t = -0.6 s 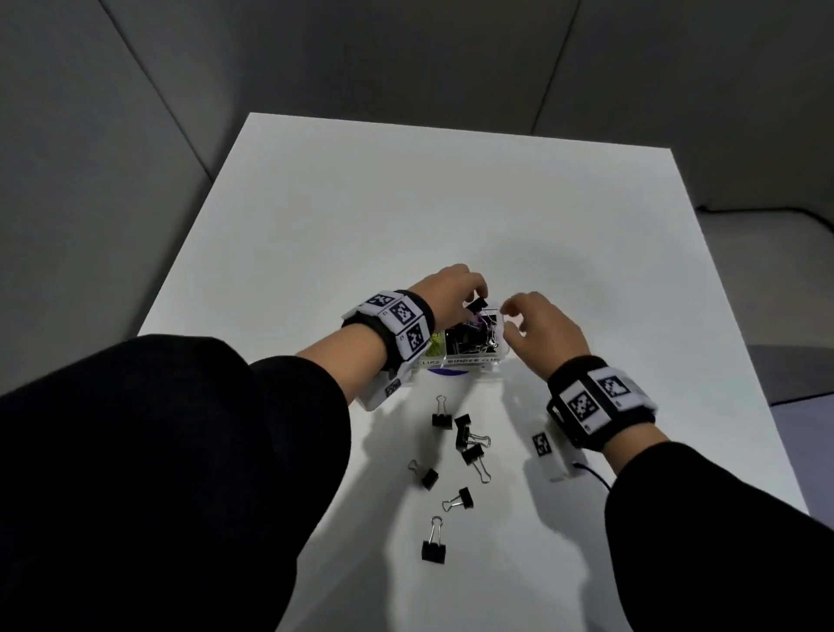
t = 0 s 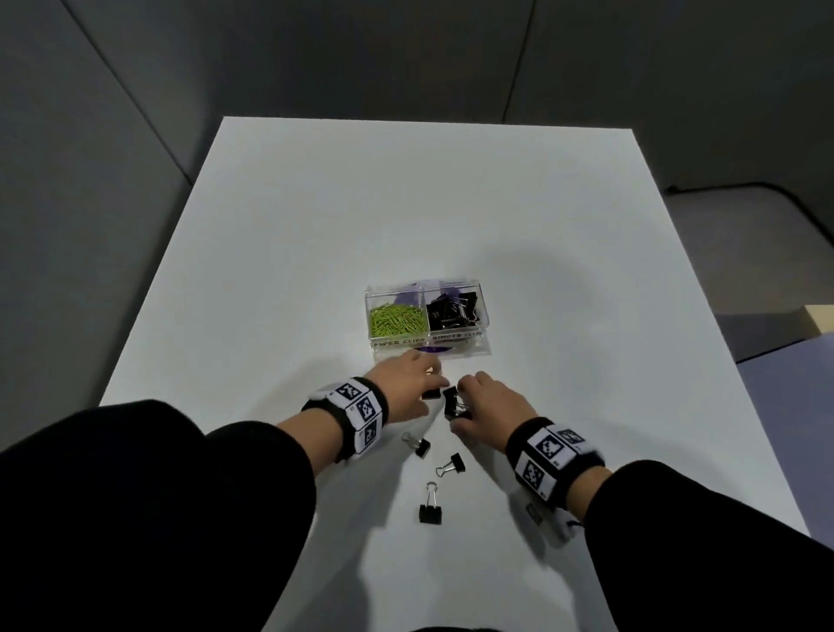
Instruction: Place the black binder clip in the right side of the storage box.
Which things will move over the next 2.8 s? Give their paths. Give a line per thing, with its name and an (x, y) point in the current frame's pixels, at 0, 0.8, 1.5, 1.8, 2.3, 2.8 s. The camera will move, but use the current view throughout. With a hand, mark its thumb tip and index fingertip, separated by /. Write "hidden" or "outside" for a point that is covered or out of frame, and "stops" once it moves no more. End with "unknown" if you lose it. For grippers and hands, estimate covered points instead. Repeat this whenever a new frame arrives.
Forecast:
black binder clip: (430, 510) (430, 510) (430, 510) (429, 505) (414, 462) (399, 422)
left hand: (432, 398)/(450, 376) (404, 413)/(419, 408) (408, 438)/(426, 433) (448, 522)/(409, 503) (419, 472)/(400, 484) (405, 424)/(387, 439)
right hand: (451, 420)/(462, 392) (482, 401)/(472, 387) (467, 438)/(456, 427) (445, 476)/(452, 455) (468, 412)/(467, 406) (462, 386)/(464, 379)

